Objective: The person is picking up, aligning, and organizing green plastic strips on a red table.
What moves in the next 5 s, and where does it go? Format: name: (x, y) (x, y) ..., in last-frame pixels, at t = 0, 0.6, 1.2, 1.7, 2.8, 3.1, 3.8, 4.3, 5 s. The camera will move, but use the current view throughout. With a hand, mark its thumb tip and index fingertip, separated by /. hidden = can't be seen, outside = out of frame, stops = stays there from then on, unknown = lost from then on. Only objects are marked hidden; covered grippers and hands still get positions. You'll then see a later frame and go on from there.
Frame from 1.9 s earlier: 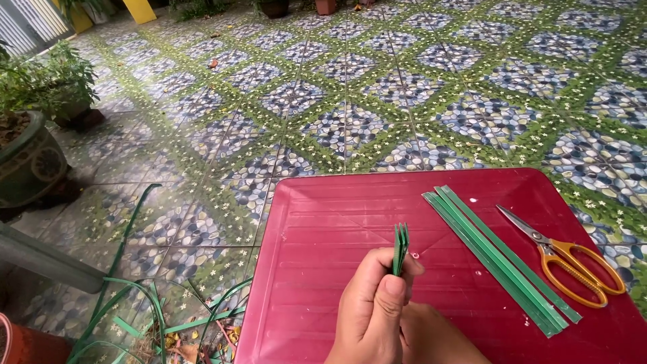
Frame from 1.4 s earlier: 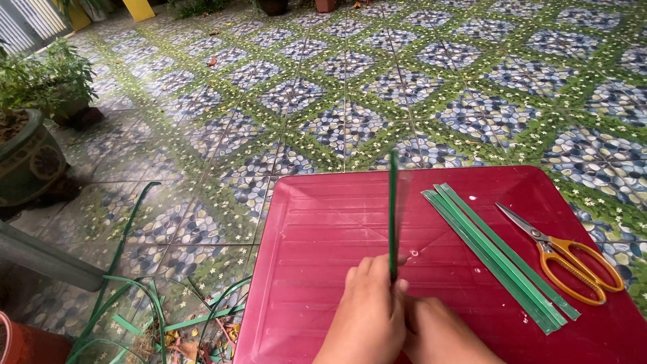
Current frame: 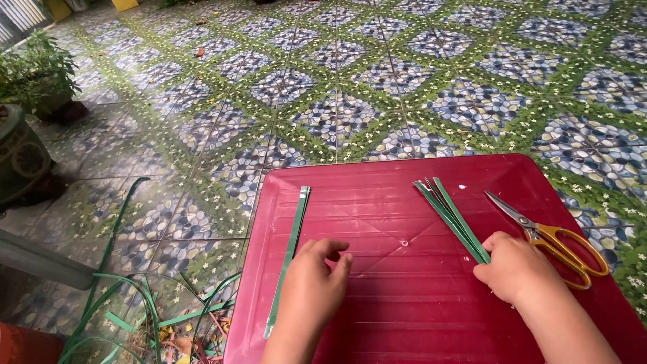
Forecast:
thick bundle of green plastic strips: (473, 247) (471, 248) (466, 247) (369, 254) (385, 262) (387, 268) (388, 264) (379, 260) (372, 257)
left hand: (346, 257)/(346, 248) (354, 260)/(354, 253) (361, 263)/(359, 255) (387, 256)/(389, 256) (409, 270)/(403, 256) (403, 271)/(406, 250) (401, 273)/(407, 227) (386, 261)/(403, 230) (378, 264)/(400, 230)
right hand: (481, 268)/(486, 252) (477, 271)/(482, 256) (471, 258)/(477, 255) (385, 294)/(386, 255) unknown

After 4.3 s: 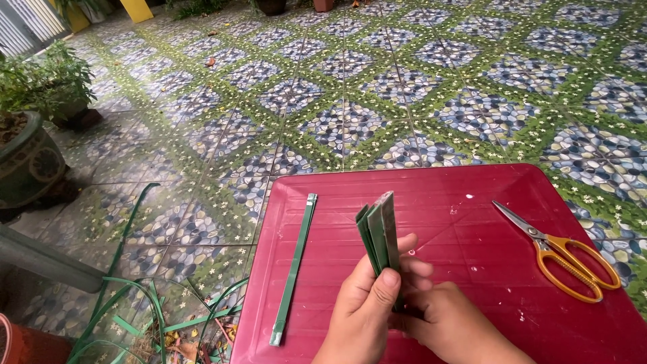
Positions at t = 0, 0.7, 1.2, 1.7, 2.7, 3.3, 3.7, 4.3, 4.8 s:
thick bundle of green plastic strips: (389, 269) (384, 266) (387, 267) (386, 263) (384, 248) (405, 246) (388, 263) stops
left hand: (394, 271)/(411, 239) (387, 273)/(409, 239) (400, 278)/(411, 248) (395, 268)/(404, 251) (398, 268)/(400, 267) (392, 276)/(395, 261) (369, 253)/(369, 251) stops
right hand: (386, 318)/(384, 320) (383, 313)/(395, 325) (384, 316)/(386, 322) (392, 324)/(415, 342) (422, 305)/(428, 320) (427, 276)/(444, 295) (426, 291)/(445, 314) (425, 286)/(434, 304) (422, 287)/(432, 306)

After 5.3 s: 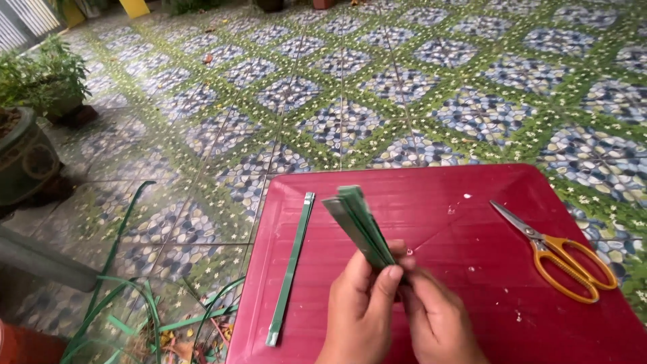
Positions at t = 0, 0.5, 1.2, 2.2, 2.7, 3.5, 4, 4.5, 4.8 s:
thick bundle of green plastic strips: (380, 259) (381, 269) (383, 271) (398, 287) (395, 290) (462, 310) (460, 311) (453, 309) (434, 303)
left hand: (395, 267)/(399, 253) (398, 273)/(405, 258) (396, 276)/(411, 245) (405, 302)/(416, 298) (410, 297)/(419, 289) unknown
right hand: (406, 289)/(395, 265) (393, 296)/(404, 308) (382, 309)/(382, 323) (442, 292)/(425, 212) (412, 292)/(386, 234) (475, 260)/(450, 244) (469, 262)/(445, 247) (470, 266)/(443, 244) (457, 287)/(435, 253)

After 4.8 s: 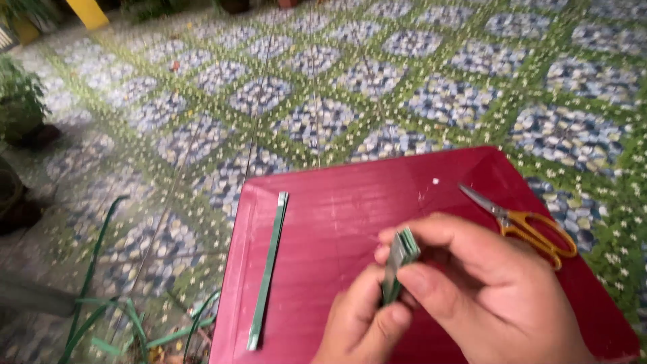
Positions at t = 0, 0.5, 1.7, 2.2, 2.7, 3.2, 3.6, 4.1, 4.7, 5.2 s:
thick bundle of green plastic strips: (392, 288) (388, 287) (405, 281) (408, 281) (409, 282) (407, 283) (410, 283) (417, 286) stops
left hand: (405, 309)/(419, 286) (375, 313)/(403, 309) (398, 309)/(403, 314) (404, 310)/(405, 322) (399, 308)/(405, 323) stops
right hand: (408, 271)/(389, 239) (402, 270)/(398, 206) (426, 241)/(407, 202) (428, 240)/(408, 206) (427, 247)/(410, 218) (425, 247)/(414, 216) (433, 246)/(420, 225) (449, 248)/(434, 221) (453, 240)/(451, 207) (445, 252)/(434, 217)

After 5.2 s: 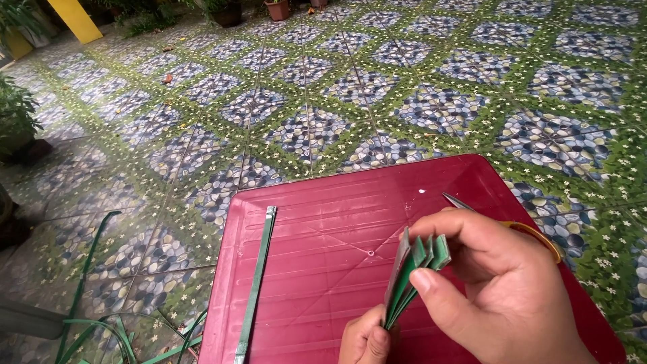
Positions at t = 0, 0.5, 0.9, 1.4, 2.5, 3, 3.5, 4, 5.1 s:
thick bundle of green plastic strips: (394, 306) (400, 306) (404, 308) (403, 303) (231, 237) (228, 254) (238, 255) (241, 256) (339, 248)
single green plastic strip: hidden hidden hidden hidden (330, 295) (278, 283) (269, 291) (261, 289) (264, 287)
left hand: (381, 329)/(389, 346) (386, 331)/(392, 344) (389, 332)/(387, 346) (388, 331)/(385, 346) (239, 264)/(236, 272) (245, 288)/(229, 299) (251, 296)/(234, 302) (253, 301)/(237, 306) (335, 284)/(348, 294)
right hand: (419, 273)/(409, 237) (430, 264)/(421, 242) (446, 243)/(437, 228) (459, 248)/(444, 218) (359, 180)/(357, 174) (294, 206)/(301, 201) (287, 257)/(287, 244) (281, 260)/(277, 243) (388, 271)/(374, 263)

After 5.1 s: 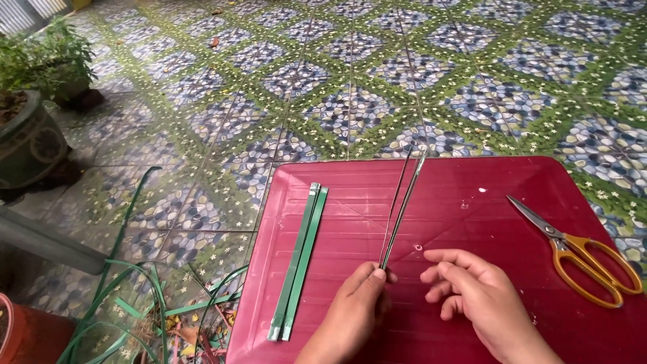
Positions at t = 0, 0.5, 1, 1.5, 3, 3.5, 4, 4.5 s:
thick bundle of green plastic strips: (391, 236) (440, 261) (464, 256) (459, 264) (447, 284) (455, 272) (440, 283) (439, 287)
left hand: (383, 271)/(395, 284) (414, 298)/(417, 312) (428, 309)/(437, 319) (431, 314)/(452, 329) (446, 335)/(449, 316) (452, 339)/(446, 331) (444, 322)/(448, 330) (443, 324)/(441, 335)
right hand: (443, 267)/(426, 257) (440, 262)/(420, 248) (441, 264)/(432, 270) (438, 258)/(439, 278) (432, 307)/(420, 297) (436, 288)/(435, 299) (425, 265)/(432, 291) (430, 267)/(421, 290)

